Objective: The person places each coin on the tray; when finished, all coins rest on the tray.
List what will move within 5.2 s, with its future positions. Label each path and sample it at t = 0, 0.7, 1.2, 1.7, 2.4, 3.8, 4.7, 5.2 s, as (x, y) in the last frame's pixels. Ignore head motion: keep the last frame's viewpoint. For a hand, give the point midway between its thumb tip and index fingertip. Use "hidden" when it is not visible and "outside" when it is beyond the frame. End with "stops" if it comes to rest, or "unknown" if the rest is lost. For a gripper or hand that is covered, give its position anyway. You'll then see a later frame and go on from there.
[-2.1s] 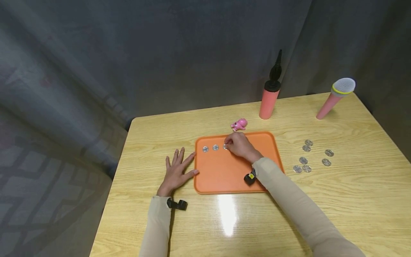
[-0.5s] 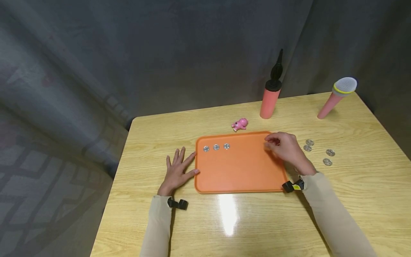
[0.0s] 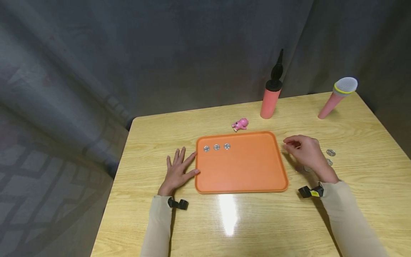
silver coin: (331, 153) (331, 153) (331, 153) (331, 153) (330, 152) (332, 151) (327, 150) (313, 144)
right hand: (288, 145) (313, 148) (336, 151) (343, 153) (335, 152) (336, 152) (336, 147) (323, 142)

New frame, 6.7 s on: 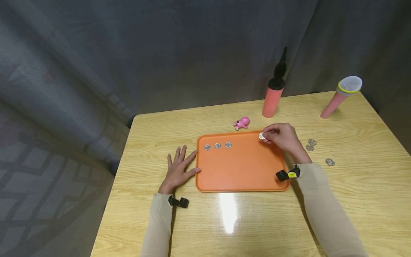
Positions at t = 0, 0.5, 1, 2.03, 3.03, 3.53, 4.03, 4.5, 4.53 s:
silver coin: (262, 136) (250, 138) (242, 142) stops
right hand: (266, 134) (254, 136) (245, 140) (241, 143) (249, 138) (260, 138) (275, 138) (292, 141) (294, 141)

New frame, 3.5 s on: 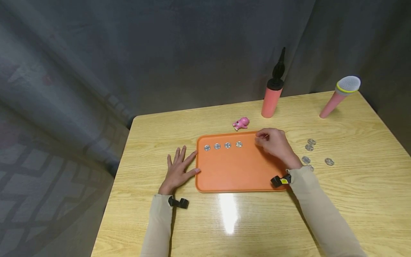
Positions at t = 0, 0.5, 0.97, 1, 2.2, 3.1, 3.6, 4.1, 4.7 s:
right hand: (260, 138) (274, 138) (291, 141) (293, 141) (333, 154) (334, 161) stops

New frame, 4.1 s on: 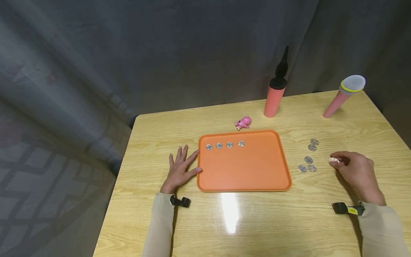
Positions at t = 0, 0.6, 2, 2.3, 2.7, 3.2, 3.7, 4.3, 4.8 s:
silver coin: (333, 160) (334, 161) (307, 143) (298, 141) (286, 139) (272, 138) (262, 139) (256, 142) (254, 142)
right hand: (337, 159) (338, 162) (315, 142) (305, 139) (292, 136) (277, 136) (266, 137) (259, 139) (257, 140)

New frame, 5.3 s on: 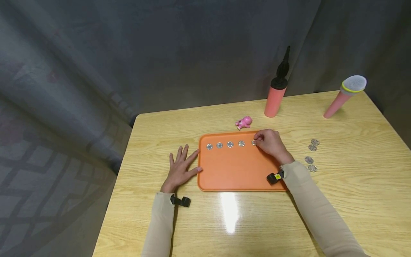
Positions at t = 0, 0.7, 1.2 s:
right hand: (258, 141) (262, 137) (275, 135)

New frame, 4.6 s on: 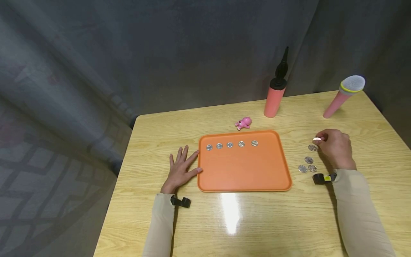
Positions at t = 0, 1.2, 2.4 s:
silver coin: (317, 139) (316, 140) (273, 144)
right hand: (320, 140) (323, 137) (279, 142)

